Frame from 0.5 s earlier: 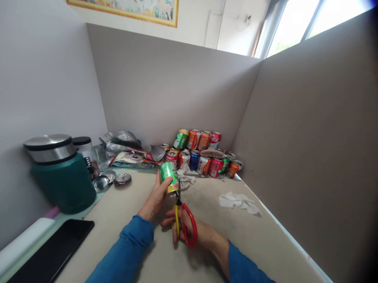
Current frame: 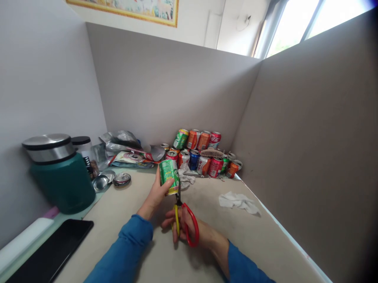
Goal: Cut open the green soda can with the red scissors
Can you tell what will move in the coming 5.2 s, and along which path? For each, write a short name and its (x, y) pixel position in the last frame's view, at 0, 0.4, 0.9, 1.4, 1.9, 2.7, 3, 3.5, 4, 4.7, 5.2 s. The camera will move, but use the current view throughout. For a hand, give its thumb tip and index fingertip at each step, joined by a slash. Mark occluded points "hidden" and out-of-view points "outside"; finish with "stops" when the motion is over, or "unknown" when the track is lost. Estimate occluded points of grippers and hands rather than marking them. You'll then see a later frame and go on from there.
red and yellow scissors: (182, 213) (181, 212) (178, 211) (177, 210) (179, 215) (179, 217) (179, 218) (178, 220) (181, 214) (177, 211) (175, 207)
right hand: (184, 205)/(167, 217) (176, 204)/(166, 218) (169, 205)/(165, 218) (169, 207)/(165, 218) (177, 210)/(164, 214) (177, 212)/(162, 216) (178, 215)/(162, 217) (177, 216)/(162, 219) (177, 201)/(166, 217) (167, 203)/(163, 218) (165, 200)/(164, 218)

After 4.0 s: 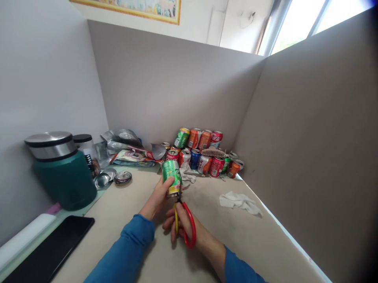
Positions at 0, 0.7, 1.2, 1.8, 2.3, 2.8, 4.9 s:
green soda can: (172, 178) (167, 175) (167, 173) (152, 170) (156, 171) (166, 174) (163, 179)
red and yellow scissors: (181, 213) (177, 210) (175, 206) (174, 209) (192, 200) stops
left hand: (175, 177)/(175, 173) (165, 170)/(170, 171) (165, 171)/(171, 174) (150, 168)/(157, 169) (153, 169)/(163, 171) (163, 171)/(172, 177) unknown
right hand: (177, 200)/(166, 215) (167, 202)/(163, 216) (165, 199)/(163, 216) (166, 204)/(164, 219) (198, 211)/(199, 207) (203, 244)/(189, 232) unknown

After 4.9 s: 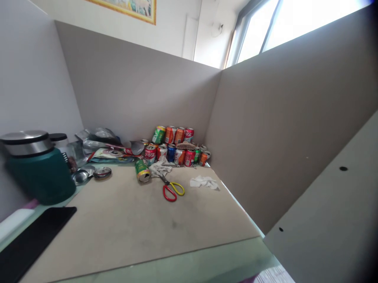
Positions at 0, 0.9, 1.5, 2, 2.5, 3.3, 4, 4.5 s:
green soda can: (142, 171) (142, 171) (145, 171) (144, 171) (146, 170) (149, 164) (142, 168) (139, 169)
red and yellow scissors: (169, 187) (169, 187) (167, 187) (174, 175) (170, 183) (172, 187) stops

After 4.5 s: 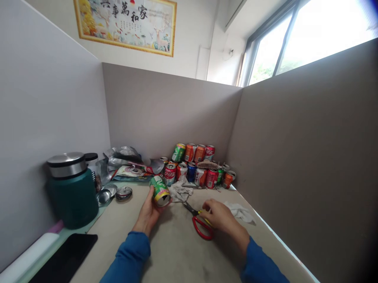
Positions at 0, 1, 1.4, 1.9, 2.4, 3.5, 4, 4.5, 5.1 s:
green soda can: (160, 191) (157, 195) (159, 191) (165, 194) (168, 194) hidden (173, 190) stops
red and yellow scissors: (199, 219) (189, 221) (185, 229) (190, 223) (182, 211) (183, 220) stops
left hand: (155, 186)/(160, 185) (151, 190)/(164, 192) (157, 184)/(163, 185) (161, 186)/(168, 188) (164, 186)/(172, 190) unknown
right hand: (203, 214)/(203, 210) (192, 216)/(181, 215) (182, 227)/(181, 226) (184, 221)/(179, 234) (183, 206)/(173, 221) (183, 219)/(173, 226) (180, 220)/(173, 229) (178, 220)/(175, 231) (180, 220)/(173, 228)

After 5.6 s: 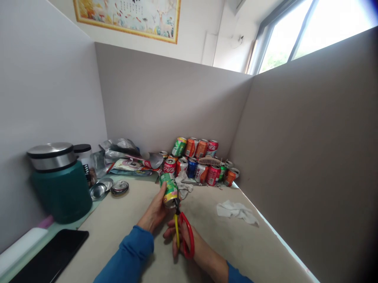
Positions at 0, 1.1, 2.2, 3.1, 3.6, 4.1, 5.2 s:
left hand: (167, 182)/(176, 190) (167, 183)/(170, 180) (172, 184)/(175, 185) (166, 181)/(170, 181) (169, 183)/(173, 185) (171, 184)/(172, 183) (163, 180)/(169, 180)
right hand: (182, 219)/(167, 225) (174, 223)/(167, 231) (179, 218)/(166, 226) (171, 225)/(168, 236) (179, 219)/(166, 231) (180, 217)/(167, 230) (169, 222)/(166, 233)

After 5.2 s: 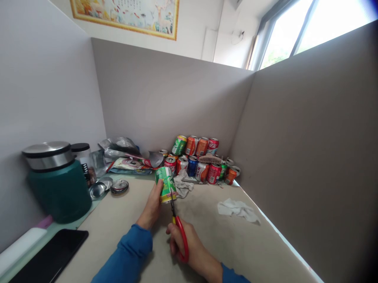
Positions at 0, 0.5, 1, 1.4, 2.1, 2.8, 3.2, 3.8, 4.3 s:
green soda can: (166, 184) (169, 186) (171, 187) (170, 185) (173, 183) (174, 181) stops
red and yellow scissors: (178, 226) (180, 225) (180, 225) (180, 227) (182, 223) (183, 224) (184, 224) stops
left hand: (164, 179)/(169, 179) (170, 181)/(173, 182) (172, 182)/(174, 181) (170, 182)/(173, 182) (156, 179)/(168, 181) (160, 182)/(174, 185) (164, 181)/(179, 187) (162, 182)/(177, 184) (165, 177)/(177, 178)
right hand: (169, 222)/(167, 232) (178, 220)/(166, 230) (179, 223)/(167, 227) (173, 221)/(168, 231) (176, 215)/(171, 229) (173, 220)/(175, 233) (174, 219)/(174, 229) (173, 216)/(174, 227) (177, 214)/(176, 229)

